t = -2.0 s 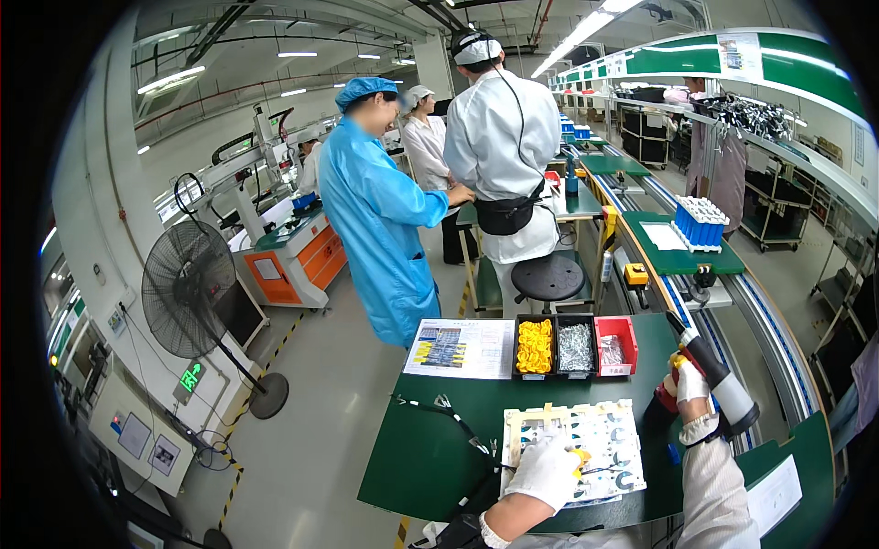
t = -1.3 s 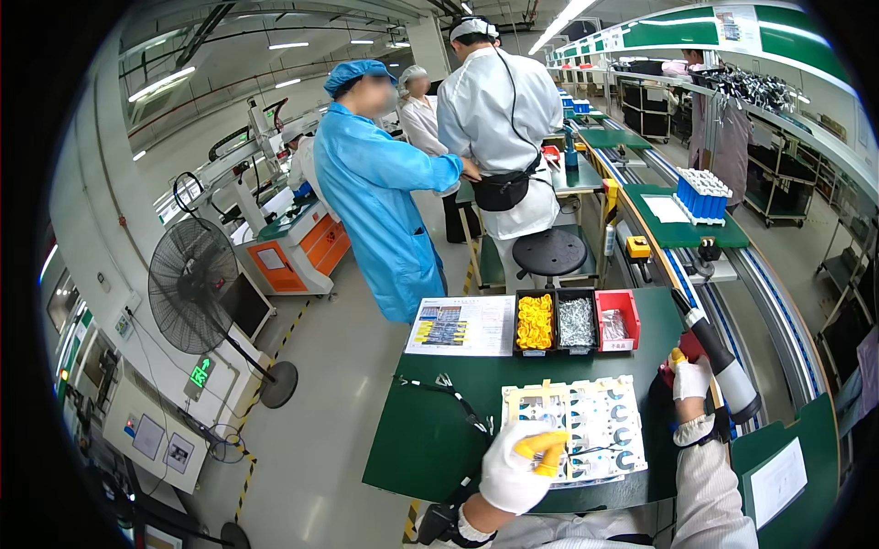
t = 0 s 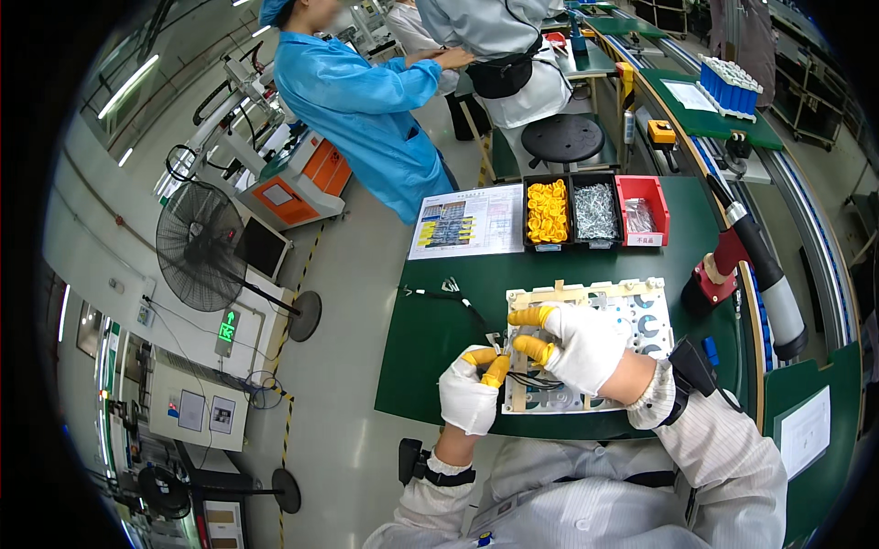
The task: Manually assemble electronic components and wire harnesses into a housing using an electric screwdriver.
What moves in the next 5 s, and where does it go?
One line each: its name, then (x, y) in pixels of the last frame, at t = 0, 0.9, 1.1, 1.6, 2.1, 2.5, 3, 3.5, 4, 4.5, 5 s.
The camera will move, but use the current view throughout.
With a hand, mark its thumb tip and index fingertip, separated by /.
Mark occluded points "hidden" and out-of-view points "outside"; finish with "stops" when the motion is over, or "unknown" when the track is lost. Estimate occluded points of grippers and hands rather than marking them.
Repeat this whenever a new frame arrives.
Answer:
black wire harness with metal terminals: (494, 344) (491, 361) (491, 361) (499, 363) (507, 373) (506, 376) (497, 380) (513, 376) (518, 370) (501, 382) (497, 366)
left hand: (503, 361)/(499, 353) (480, 354)/(485, 352) (485, 355)/(489, 351) (503, 362)/(500, 353) (506, 369)/(499, 363) (513, 375)/(507, 370) (511, 377)/(507, 372) (520, 382)/(518, 377) (518, 377)/(513, 369) (483, 363)/(462, 340) (526, 390)/(528, 373)
right hand: (525, 341)/(518, 328) (527, 352)/(520, 342) (526, 352)/(522, 343) (531, 347)/(530, 338) (529, 366)/(524, 358) (541, 376)/(528, 366) (560, 377)/(551, 373) (559, 404)/(547, 374) (551, 394)/(547, 378) (551, 395)/(548, 387) (558, 392)/(548, 381)

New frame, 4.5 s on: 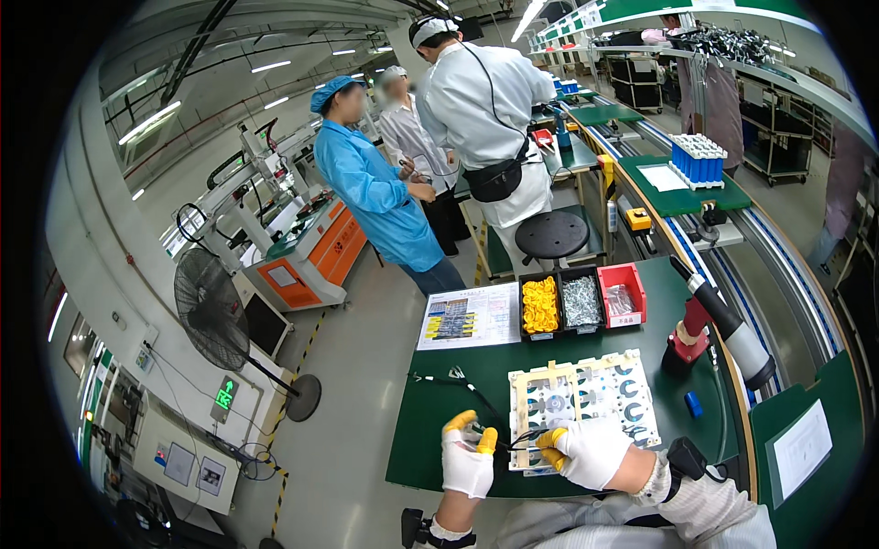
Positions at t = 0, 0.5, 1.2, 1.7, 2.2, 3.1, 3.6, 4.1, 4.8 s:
black wire harness with metal terminals: (508, 443) (505, 428) (514, 425) (513, 426) (510, 431) (507, 432) (512, 434) stops
left hand: (490, 433)/(471, 414) (530, 451)/(530, 436) (521, 444)/(525, 434) (518, 439)/(520, 428) (527, 447)/(525, 436) (527, 450)/(523, 440) (523, 452)/(520, 442) (511, 441)/(510, 432) (503, 438)/(497, 423)
right hand: (552, 454)/(548, 447) (557, 451)/(548, 443) (553, 445)/(550, 439) (558, 450)/(553, 446) (558, 451)/(554, 446) (562, 465)/(565, 455) (555, 471)/(560, 457) stops

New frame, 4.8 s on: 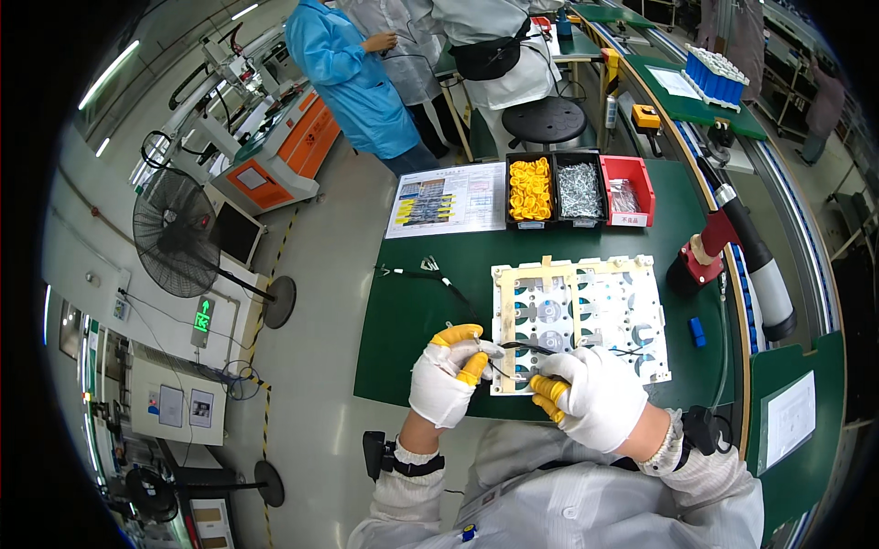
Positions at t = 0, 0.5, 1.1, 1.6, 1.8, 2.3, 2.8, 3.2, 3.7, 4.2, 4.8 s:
black wire harness with metal terminals: (500, 346) (499, 347) (500, 349) (500, 348) (501, 348) (499, 347) (490, 336) (490, 336) (476, 333) stops
left hand: (482, 350)/(475, 331) (501, 380)/(514, 360) (502, 384)/(517, 363) (507, 382)/(520, 363) (511, 378)/(518, 364) (516, 382)/(512, 377) (511, 383)/(510, 379) (528, 381)/(515, 384) (520, 373)/(511, 375) (520, 370)/(515, 369) (518, 378)/(511, 380)
right hand: (542, 396)/(545, 377) (543, 392)/(546, 373) (548, 401)/(545, 382) (544, 392)/(549, 369) (546, 393)/(550, 370) (556, 413)/(552, 389) (604, 196)/(602, 196) (592, 212)/(592, 210) (586, 198)/(586, 198) (586, 186)/(588, 184) (576, 251)/(565, 237)

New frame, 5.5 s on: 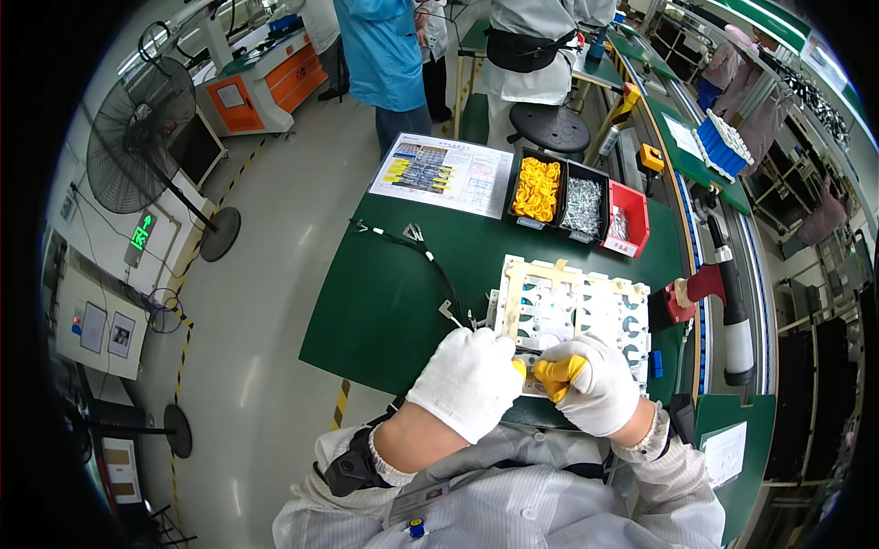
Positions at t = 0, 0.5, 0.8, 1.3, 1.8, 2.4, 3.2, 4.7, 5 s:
red, black and white electric screwdriver: (722, 281) (722, 281) (722, 281) (722, 281) (713, 289) (739, 258) (693, 344) (726, 282) (709, 289)
left hand: (511, 380)/(500, 382) (500, 385)/(496, 382) (498, 381)/(496, 372) (507, 372)/(500, 367) (499, 372)/(497, 368) (517, 363)/(512, 360) (524, 366)/(520, 363) (503, 375)/(505, 368) (493, 382)/(501, 369)
right hand: (552, 379)/(552, 364) (542, 382)/(533, 365) (538, 384)/(530, 365) (552, 391)/(548, 370) (675, 306)/(694, 297) (704, 263)/(691, 250) (621, 384)/(623, 369) (695, 254)/(696, 248) (678, 268)/(683, 263)

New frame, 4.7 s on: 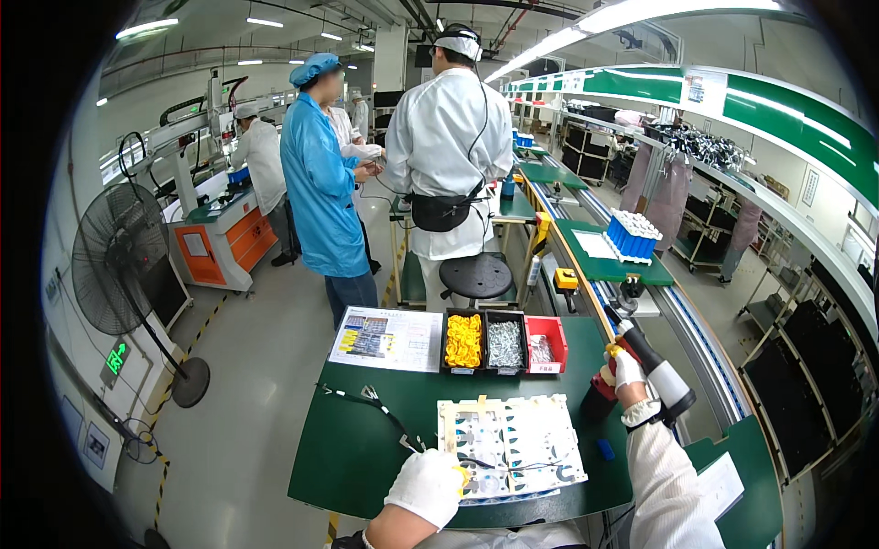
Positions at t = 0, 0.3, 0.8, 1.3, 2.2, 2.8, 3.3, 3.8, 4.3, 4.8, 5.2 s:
red, black and white electric screwdriver: (643, 357) (628, 370) (631, 360) stops
black wire harness with metal terminals: (416, 446) (407, 454) (417, 467) (413, 463) (425, 470) (415, 470) (434, 472) (440, 474) stops
left hand: (453, 490)/(454, 484) (445, 495)/(450, 485) (400, 478)/(400, 469) (414, 461)/(409, 452) (428, 456)/(427, 448) (409, 454)/(412, 445) (435, 454)/(434, 440) (438, 459)/(444, 449) (437, 466)/(450, 458) (429, 468)/(446, 458) (436, 469)/(441, 452)
right hand: (609, 347)/(609, 342) (598, 365)/(601, 359) (565, 432)/(567, 418) (471, 481)/(466, 475) (463, 457)/(455, 443) (462, 466)/(457, 460) (468, 458)/(464, 449) (477, 454)/(469, 446) (479, 463)/(471, 456) (485, 467)/(479, 458) (485, 468)/(478, 458)

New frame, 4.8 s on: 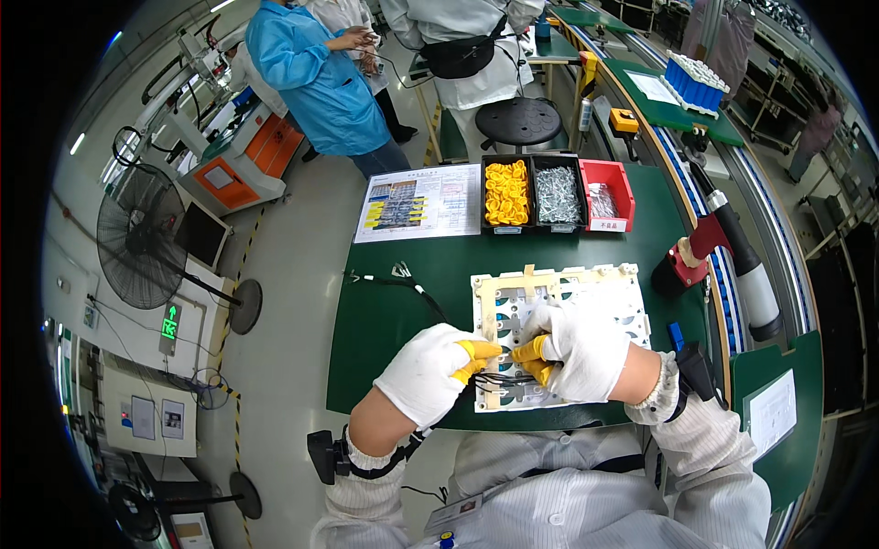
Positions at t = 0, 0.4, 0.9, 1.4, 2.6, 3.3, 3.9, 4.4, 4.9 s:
black wire harness with metal terminals: (482, 375) (485, 373) (491, 376) (494, 375) (499, 377) (515, 382) (441, 317) stops
left hand: (470, 364)/(492, 351) (481, 363)/(486, 342) (481, 363)/(493, 349) (483, 365)/(492, 355) (497, 359)/(496, 349) (503, 365)/(501, 355) (502, 376)/(502, 367) stops
right hand: (540, 362)/(533, 351) (540, 363)/(531, 352) (541, 364)/(537, 360) (539, 364)/(530, 355) (544, 364)/(526, 343) (559, 355)/(535, 346) (580, 206)/(579, 204) (557, 204)/(557, 203) (557, 209)/(558, 207)

